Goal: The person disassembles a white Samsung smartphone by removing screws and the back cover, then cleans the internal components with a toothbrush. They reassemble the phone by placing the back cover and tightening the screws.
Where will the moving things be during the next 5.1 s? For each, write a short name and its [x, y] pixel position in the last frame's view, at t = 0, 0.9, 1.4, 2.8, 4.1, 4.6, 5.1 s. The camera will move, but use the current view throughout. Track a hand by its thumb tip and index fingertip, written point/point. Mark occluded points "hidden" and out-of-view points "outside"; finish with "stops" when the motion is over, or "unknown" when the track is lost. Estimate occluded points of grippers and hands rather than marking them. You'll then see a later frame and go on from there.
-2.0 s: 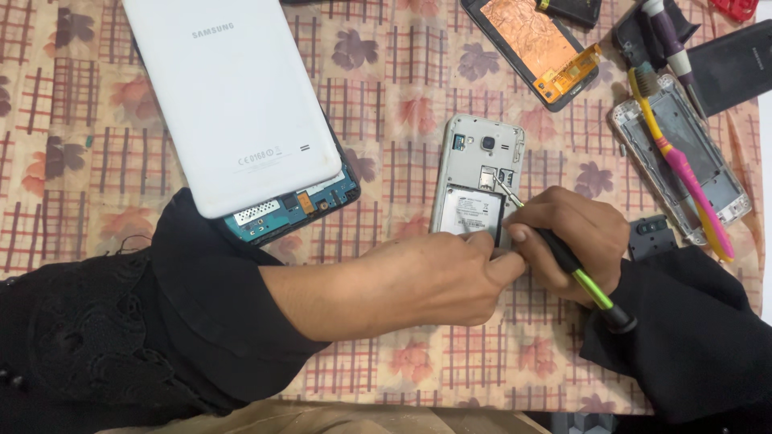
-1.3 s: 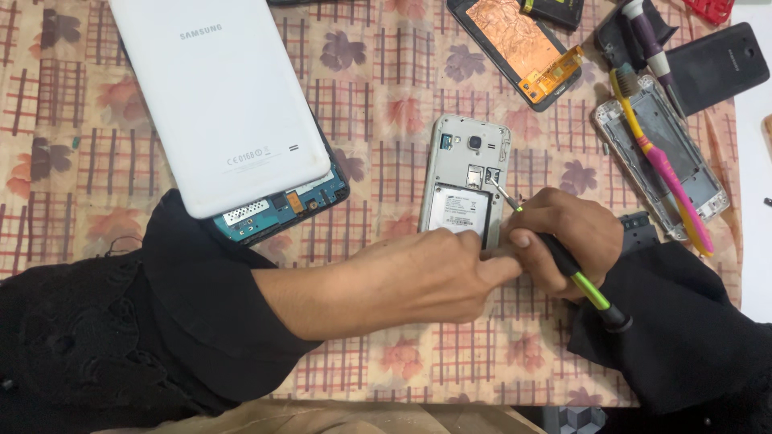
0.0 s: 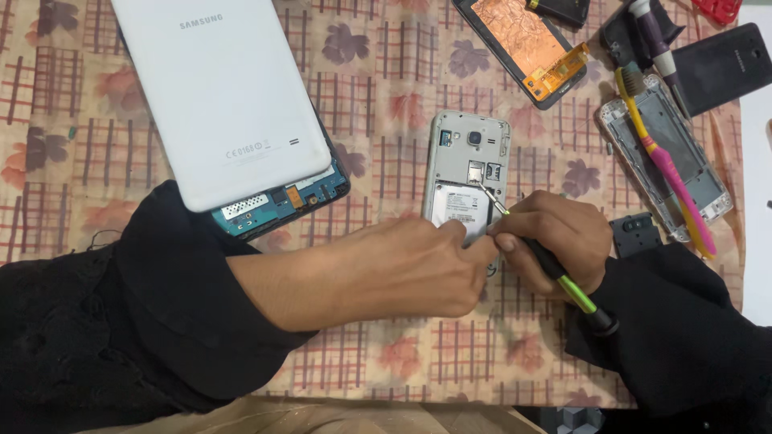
white Samsung smartphone: [464, 190] [463, 189] [458, 190] [448, 193] [447, 262] [448, 264] [453, 261]
green and black screwdriver: [549, 263] [551, 254] [562, 250] [608, 210] [591, 177] [593, 182] [585, 172]
white phone back frame: [464, 188] [463, 188] [458, 188] [448, 193] [447, 260] [448, 261] [453, 258]
left hand: [441, 260]/[437, 252] [449, 264]/[456, 251] [434, 256]/[459, 240] [525, 202]/[531, 180] [456, 260]/[476, 162] [456, 259]/[480, 168] [456, 257]/[481, 171]
right hand: [501, 228]/[505, 226] [505, 221]/[506, 216] [516, 217]/[512, 213] [586, 178]/[577, 174] [529, 198]/[694, 147] [529, 190]/[694, 156] [527, 183]/[707, 135]

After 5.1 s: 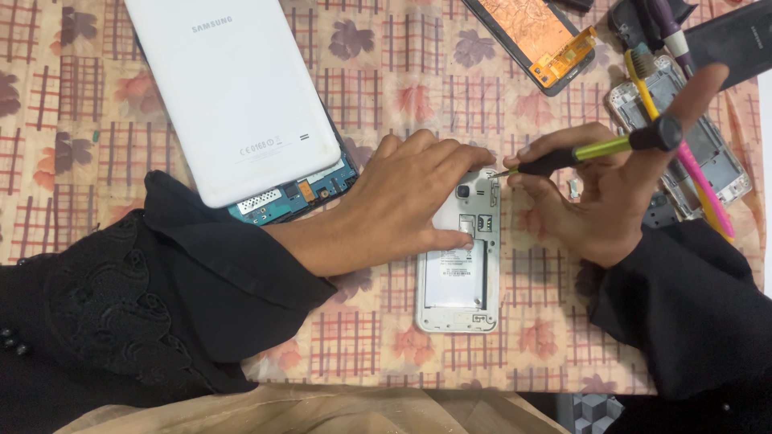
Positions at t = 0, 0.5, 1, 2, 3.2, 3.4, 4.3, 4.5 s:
green and black screwdriver: [584, 153] [554, 128] [540, 149] [542, 154] [550, 162] [543, 170] [557, 156] [570, 154]
left hand: [463, 246]/[483, 160] [461, 247]/[476, 160] [460, 247]/[476, 157] [457, 252]/[475, 129] [456, 256]/[475, 146] stops
right hand: [529, 171]/[697, 105] [520, 160]/[652, 83] [497, 177]/[564, 116] [516, 176]/[597, 120] [545, 172]/[594, 134] [522, 180]/[602, 137] [516, 174]/[609, 120] [532, 167]/[629, 115]

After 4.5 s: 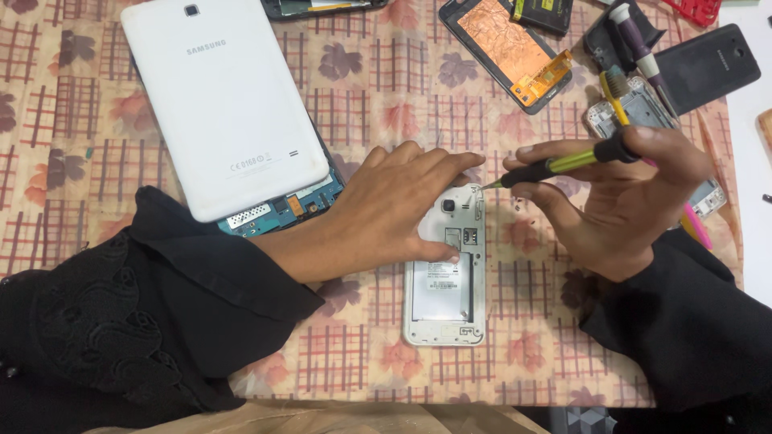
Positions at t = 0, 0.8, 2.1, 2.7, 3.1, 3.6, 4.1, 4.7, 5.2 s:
white Samsung smartphone: [445, 264] [445, 264] [443, 263] [445, 256] [456, 255] [463, 230] [464, 231] [474, 227] [473, 226]
green and black screwdriver: [558, 165] [550, 160] [588, 138] [595, 146] [590, 150] stops
white phone back frame: [445, 262] [445, 261] [443, 261] [444, 254] [455, 252] [463, 229] [464, 229] [474, 226] [473, 225]
left hand: [449, 263]/[471, 160] [455, 266]/[472, 160] [439, 289]/[456, 157] [441, 274]/[443, 177] [464, 278]/[478, 162] [452, 248]/[433, 143] [454, 241]/[450, 153] [462, 234]/[437, 173] [463, 248]/[449, 151]
right hand: [523, 177]/[614, 127] [509, 191]/[593, 125] [559, 160]/[675, 53] [578, 156]/[557, 100] [476, 266]/[495, 162] [489, 235]/[522, 148] [475, 243]/[476, 194] [481, 235]/[498, 195] [480, 236]/[496, 197]

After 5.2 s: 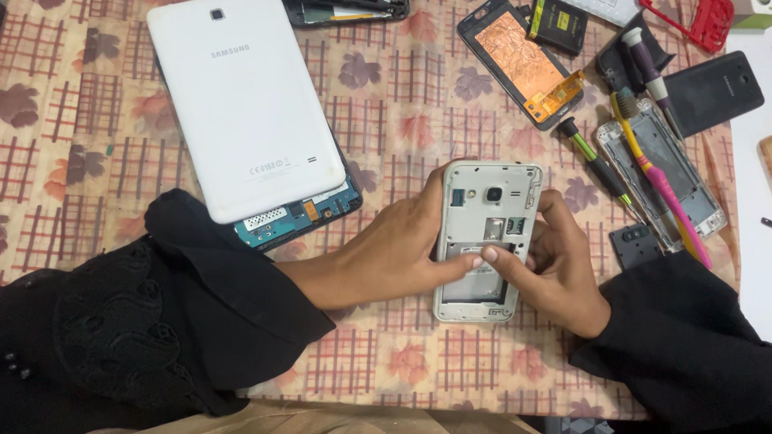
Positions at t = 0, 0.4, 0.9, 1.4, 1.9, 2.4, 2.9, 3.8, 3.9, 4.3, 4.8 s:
white Samsung smartphone: [486, 241] [486, 241] [487, 243] [497, 230] [493, 237] [465, 258] [476, 255] [463, 250] stops
white phone back frame: [486, 240] [487, 240] [488, 241] [496, 230] [495, 237] [469, 263] [485, 254] [619, 231] [640, 224] [579, 199] [665, 204]
left hand: [477, 263]/[466, 166] [474, 258]/[451, 190] [477, 257]/[454, 194] [481, 247]/[466, 176] [478, 253]/[462, 129] [446, 255]/[450, 171] [467, 259]/[475, 160] [477, 253]/[477, 165] [474, 252]/[475, 165] [467, 244]/[475, 166] [456, 229]/[462, 161]
right hand: [491, 251]/[508, 212] [492, 251]/[503, 205] [489, 250]/[497, 197] [498, 240]/[504, 199] [495, 245]/[520, 175] [505, 235]/[515, 187] [544, 219]/[535, 207] [688, 198]/[677, 192] [671, 208]/[668, 189] [553, 236]/[552, 207] [684, 208]/[685, 169]

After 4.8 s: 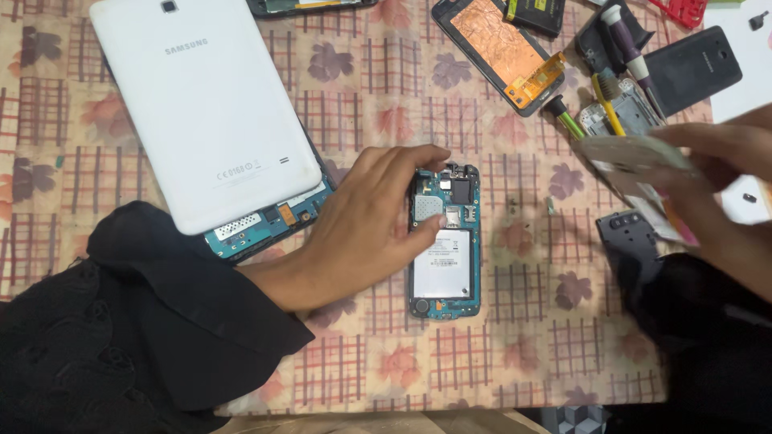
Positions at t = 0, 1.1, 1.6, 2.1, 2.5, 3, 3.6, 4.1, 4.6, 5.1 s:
white phone back frame: [645, 183] [666, 221] stops
L-shaped blue circuit board strip: [469, 300] [465, 302] [468, 303] [465, 302] [461, 309] [458, 306] [442, 310] [444, 303] [490, 324] [507, 321]
left hand: [437, 220]/[440, 149] [437, 236]/[440, 145] [440, 238]/[446, 147] [440, 234]/[444, 143] [447, 230]/[443, 143] [432, 241]/[458, 178] [424, 290]/[477, 203] [428, 234]/[447, 165] [430, 230]/[448, 158] [432, 232]/[451, 167]
right hand: [664, 186]/[664, 147] [488, 319]/[475, 276] [499, 324]/[487, 297] [482, 326]/[479, 298] [468, 332]/[470, 297] [449, 314]/[443, 294] [451, 303]/[447, 289] [445, 322]/[454, 304] [468, 363]/[455, 354] [522, 263]/[527, 252]

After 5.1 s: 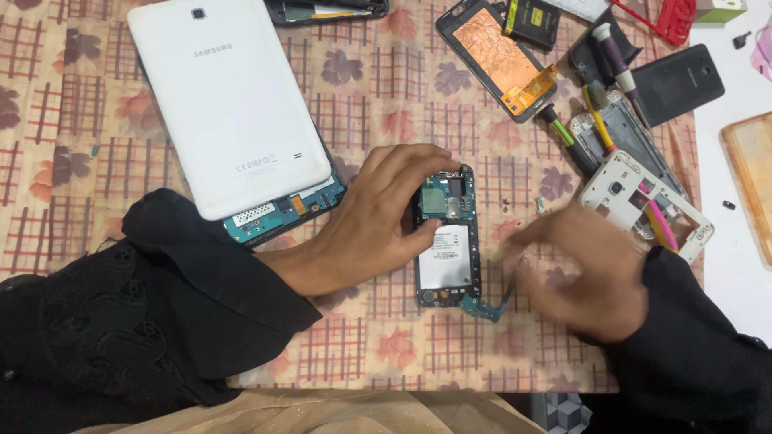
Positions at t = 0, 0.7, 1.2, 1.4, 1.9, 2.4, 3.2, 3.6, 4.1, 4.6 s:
pink and yellow toothbrush: [631, 172] [656, 128] [618, 144] [538, 211] [536, 205] [527, 220] [569, 199] [540, 218] [550, 204] [548, 207]
left hand: [429, 226]/[448, 163] [420, 204]/[440, 140] [425, 195]/[434, 141] [420, 190]/[432, 141] [412, 189]/[432, 133] [415, 190]/[444, 157] [421, 193]/[447, 162] [420, 196]/[449, 166] [421, 198]/[436, 124] [416, 200]/[439, 149]
right hand: [514, 257]/[518, 247] [655, 93]/[654, 98] [607, 162]/[610, 139] [543, 208]/[511, 195] [535, 213]/[500, 207] [530, 225]/[498, 218] [580, 217]/[550, 189] [557, 219]/[520, 204] [560, 209]/[522, 191] [561, 209]/[531, 199]

